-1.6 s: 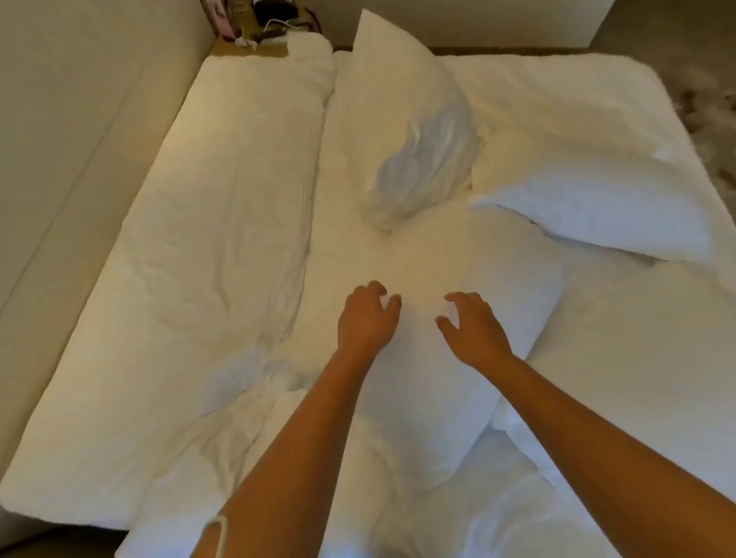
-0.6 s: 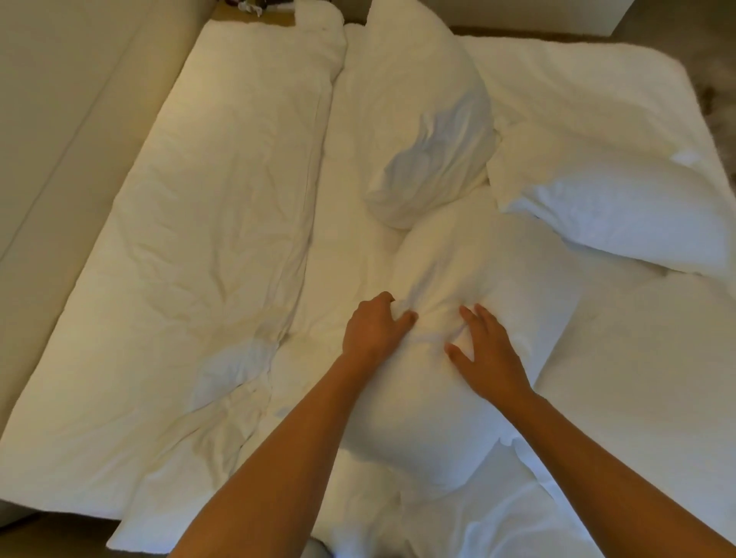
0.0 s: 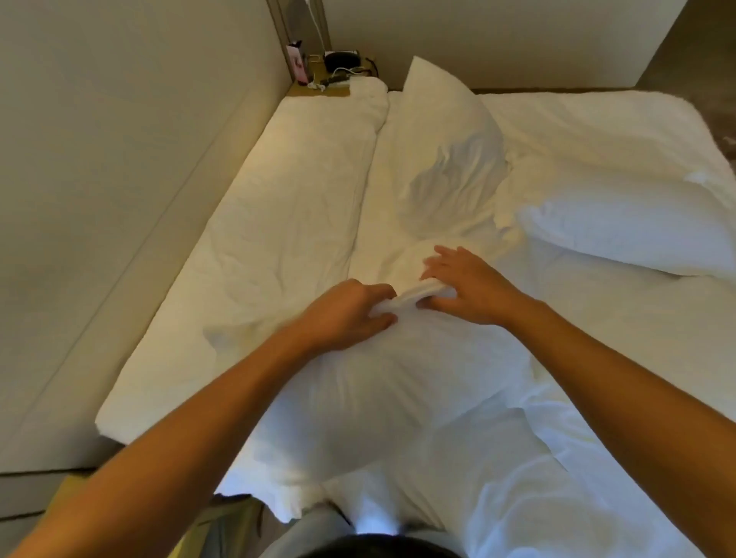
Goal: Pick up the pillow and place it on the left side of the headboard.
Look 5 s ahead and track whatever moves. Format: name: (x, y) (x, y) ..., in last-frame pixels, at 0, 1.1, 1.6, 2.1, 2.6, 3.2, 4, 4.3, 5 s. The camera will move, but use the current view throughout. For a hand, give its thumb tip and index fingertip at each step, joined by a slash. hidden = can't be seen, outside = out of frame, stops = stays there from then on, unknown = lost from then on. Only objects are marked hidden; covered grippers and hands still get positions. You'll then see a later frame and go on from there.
large white pillow: (385, 374) (344, 410) (355, 394) (351, 393) (353, 394) (360, 388) (159, 344) (149, 388) (171, 378)
left hand: (394, 314)/(393, 300) (281, 342)/(281, 338) (280, 318)/(283, 316) (284, 308)/(280, 314) (288, 324)/(288, 324) (248, 301)/(256, 307) outside/(9, 311) (20, 362)/(40, 369) (76, 372)/(70, 390)
right hand: (420, 299)/(424, 278) (414, 375)/(432, 385) (468, 329)/(467, 345) (466, 328)/(470, 346) (459, 364)/(470, 358) (465, 322)/(464, 345) (275, 222)/(272, 232) (238, 284)/(239, 300) (256, 296)/(264, 306)

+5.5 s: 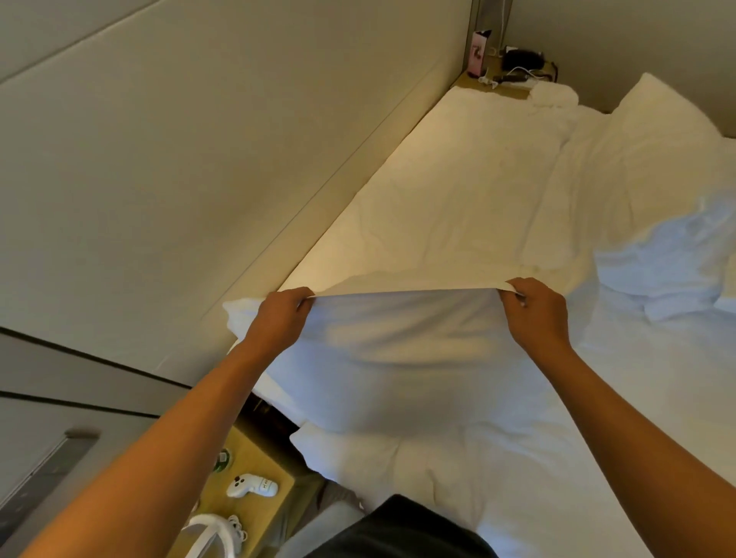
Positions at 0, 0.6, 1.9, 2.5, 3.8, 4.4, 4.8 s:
large white pillow: (403, 351) (403, 346) (340, 259) (348, 254) (347, 267) (328, 245) (329, 237)
left hand: (307, 296)/(312, 301) (304, 269)/(305, 280) (240, 223)/(248, 235) (224, 176)/(225, 191) (240, 191)/(247, 204) (227, 190)/(229, 202) (273, 201)/(257, 177)
right hand: (505, 284)/(501, 293) (495, 247)/(491, 255) (400, 160)/(400, 170) (369, 94)/(371, 108) (368, 127)/(371, 133) (329, 128)/(332, 120) (330, 217)/(343, 199)

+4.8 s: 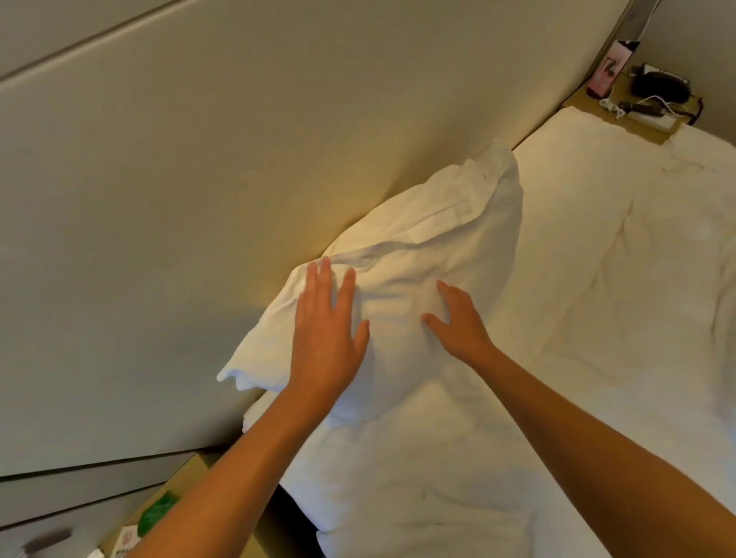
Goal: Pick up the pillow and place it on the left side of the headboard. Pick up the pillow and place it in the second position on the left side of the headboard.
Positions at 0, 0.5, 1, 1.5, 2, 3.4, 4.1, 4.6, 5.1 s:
large white pillow: (391, 288) (384, 285) (406, 296) stops
left hand: (366, 316)/(348, 271) (360, 341)/(351, 305) (390, 375)/(383, 352) outside unknown
right hand: (424, 314)/(443, 284) (399, 320)/(423, 288) (452, 385)/(463, 366) outside outside outside outside outside unknown

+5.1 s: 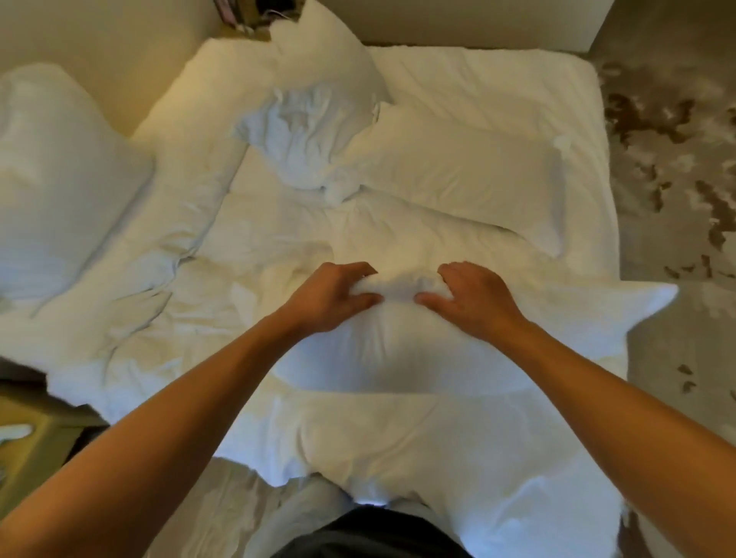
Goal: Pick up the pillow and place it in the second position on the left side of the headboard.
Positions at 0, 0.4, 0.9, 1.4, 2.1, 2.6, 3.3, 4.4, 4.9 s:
smaller white pillow: (443, 328) (367, 363) (317, 379) (311, 356) (326, 353) (335, 344) (233, 322) (87, 344) (103, 308)
left hand: (380, 296)/(378, 282) (251, 328)/(239, 320) (213, 354)/(216, 353) (208, 314)/(217, 312) (235, 306)/(238, 309) (233, 290)/(237, 299) (74, 285)/(91, 295) outside outside
right hand: (419, 293)/(448, 291) (307, 327)/(344, 326) (315, 350)/(331, 357) (355, 325)/(358, 342) (377, 312)/(388, 321) (379, 295)/(386, 310) (254, 256)/(252, 271) (99, 285)/(111, 300) (120, 250)/(126, 259)

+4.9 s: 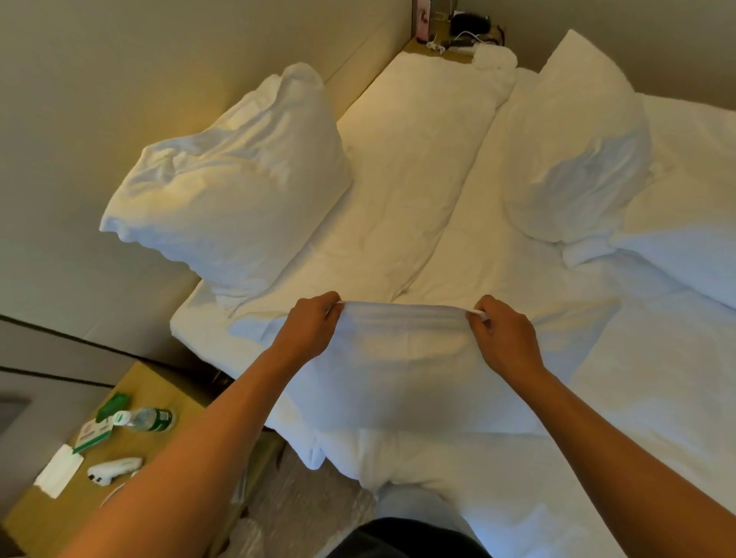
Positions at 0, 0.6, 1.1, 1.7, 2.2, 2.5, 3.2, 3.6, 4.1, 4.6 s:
smaller white pillow: (414, 366) (413, 358) (373, 259) (351, 271) (333, 233) (331, 226) (335, 241) (350, 242) (320, 240) (327, 238)
left hand: (337, 302)/(335, 314) (338, 271)/(337, 286) (270, 184)/(270, 207) (241, 196)/(247, 214) (225, 173)/(233, 191) (236, 180)/(245, 196) (244, 199)/(252, 212) (273, 197)/(282, 207) (222, 177)/(230, 191) (264, 188)/(249, 170)
right hand: (473, 312)/(482, 325) (473, 282)/(472, 289) (434, 169)/(427, 177) (373, 145)/(368, 151) (341, 110)/(340, 118) (341, 121)/(341, 129) (336, 147)/(336, 154) (360, 140)/(364, 152) (309, 126)/(314, 138) (334, 182)/(351, 160)

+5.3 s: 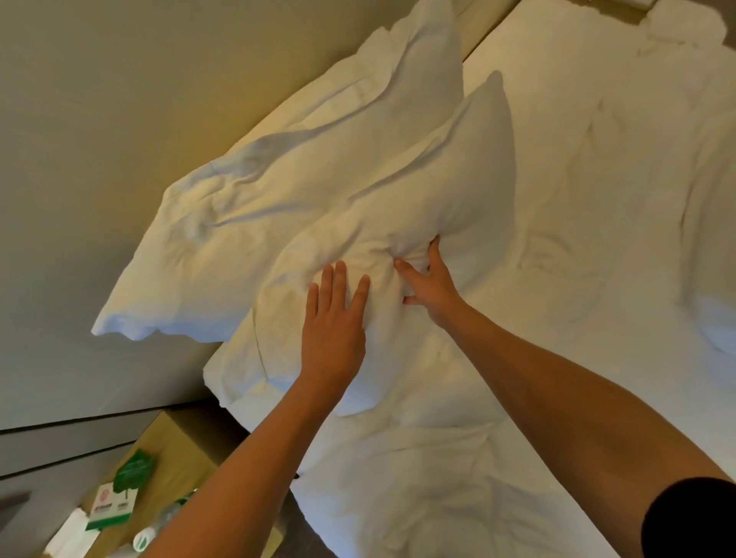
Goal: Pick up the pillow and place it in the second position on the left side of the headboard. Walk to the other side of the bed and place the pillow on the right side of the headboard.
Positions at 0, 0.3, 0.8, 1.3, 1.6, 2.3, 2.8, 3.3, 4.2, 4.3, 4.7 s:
left hand: (353, 324)/(360, 275) (354, 327)/(364, 280) (404, 335)/(391, 302) outside outside unknown
right hand: (394, 257)/(438, 232) (400, 266)/(442, 244) (463, 338)/(473, 321) outside outside unknown

